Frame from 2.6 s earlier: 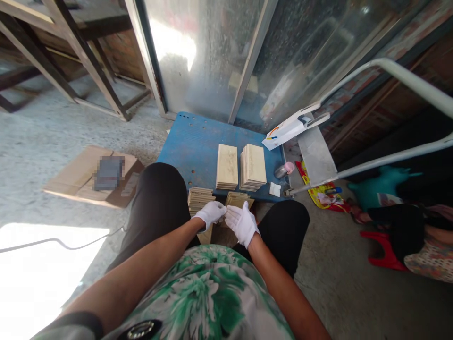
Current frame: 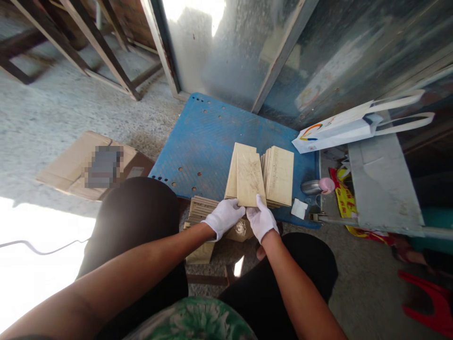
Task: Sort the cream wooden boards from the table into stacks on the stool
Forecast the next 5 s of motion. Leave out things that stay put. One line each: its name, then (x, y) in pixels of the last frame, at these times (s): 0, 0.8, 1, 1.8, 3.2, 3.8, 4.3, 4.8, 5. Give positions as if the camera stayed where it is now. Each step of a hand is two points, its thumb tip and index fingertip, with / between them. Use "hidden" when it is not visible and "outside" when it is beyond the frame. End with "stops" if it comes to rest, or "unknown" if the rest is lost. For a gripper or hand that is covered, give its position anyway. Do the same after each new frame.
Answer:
cream wooden board: (251, 178) (279, 220) (275, 248) (242, 239) (241, 234) stops
cream wooden board: (236, 170) (236, 170) (236, 170) (236, 170) (236, 170) (247, 178) (251, 183) (267, 220) (274, 249)
left hand: (245, 209)/(247, 209) (229, 236)/(224, 229) (225, 240)/(222, 232) (230, 237)/(225, 232) (232, 201)/(232, 198) (242, 189)/(239, 197) (250, 199)/(244, 205) (248, 224)/(232, 226) (244, 219)/(232, 216)
right hand: (258, 197)/(257, 194) (312, 230)/(309, 219) (287, 242)/(292, 244) (247, 236)/(252, 237) (246, 202)/(248, 198) (253, 201)/(251, 202) (257, 200)/(246, 196) (281, 243)/(283, 229) (292, 257)/(292, 245)

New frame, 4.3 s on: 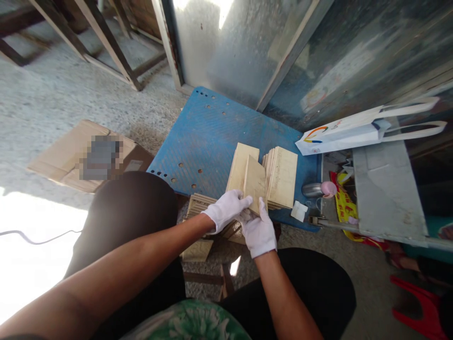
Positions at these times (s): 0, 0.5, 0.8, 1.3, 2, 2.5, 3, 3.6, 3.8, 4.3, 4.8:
cream wooden board: (256, 184) (269, 226) (272, 259) (231, 253) (226, 238) (237, 230) stops
cream wooden board: (240, 166) (240, 166) (240, 166) (240, 166) (240, 166) (240, 166) (245, 171) (247, 173) (246, 170) (252, 173) (246, 205)
left hand: (252, 200)/(246, 206) (250, 226)/(233, 227) (246, 221)/(233, 216) (243, 222)/(232, 215) (237, 204)/(231, 205) (230, 198)/(231, 191) (232, 199)/(233, 191) (239, 188)/(236, 187) (239, 183)/(239, 187) (252, 195)/(248, 201) (244, 235)/(237, 228)
right hand: (259, 201)/(247, 196) (284, 247)/(284, 232) (294, 262)/(293, 249) (246, 251)/(249, 249) (236, 230)/(241, 229) unknown

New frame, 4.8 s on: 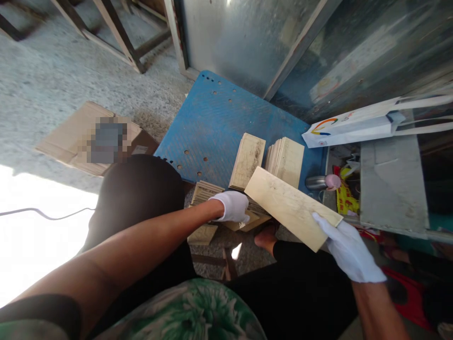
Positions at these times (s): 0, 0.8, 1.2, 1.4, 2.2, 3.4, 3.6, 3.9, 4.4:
cream wooden board: (252, 192) (242, 230) (240, 227) stops
cream wooden board with dark streak: (247, 159) (247, 159) (247, 159) (247, 159) (253, 160) (260, 160) (265, 165) (277, 178) (277, 231)
left hand: (249, 221)/(242, 215) (246, 213)/(240, 209) (246, 209)/(238, 206) (245, 203)/(237, 202) (241, 189)/(238, 181) (253, 183)/(251, 185) (257, 190)/(255, 194) (255, 215)/(249, 211) (245, 213)/(239, 208)

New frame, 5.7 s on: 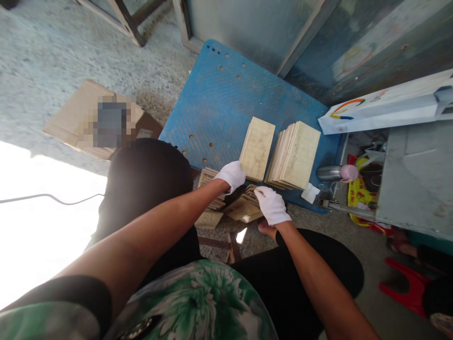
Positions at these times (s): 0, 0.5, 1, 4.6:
cream wooden board: (258, 148) (259, 145) (261, 145) (243, 216)

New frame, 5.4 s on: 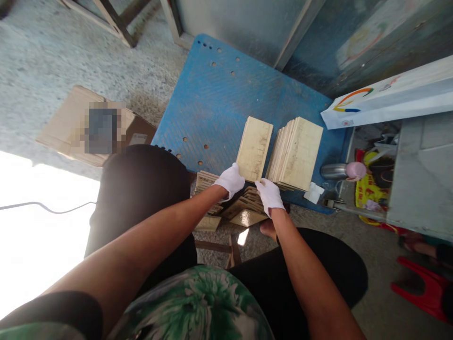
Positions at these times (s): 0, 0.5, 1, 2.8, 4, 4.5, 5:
cream wooden board: (254, 149) (255, 149) (256, 150) (284, 241) hidden hidden hidden
left hand: (241, 179)/(241, 173) (246, 179)/(247, 171) (248, 170)/(245, 168) (252, 211)/(250, 205) unknown

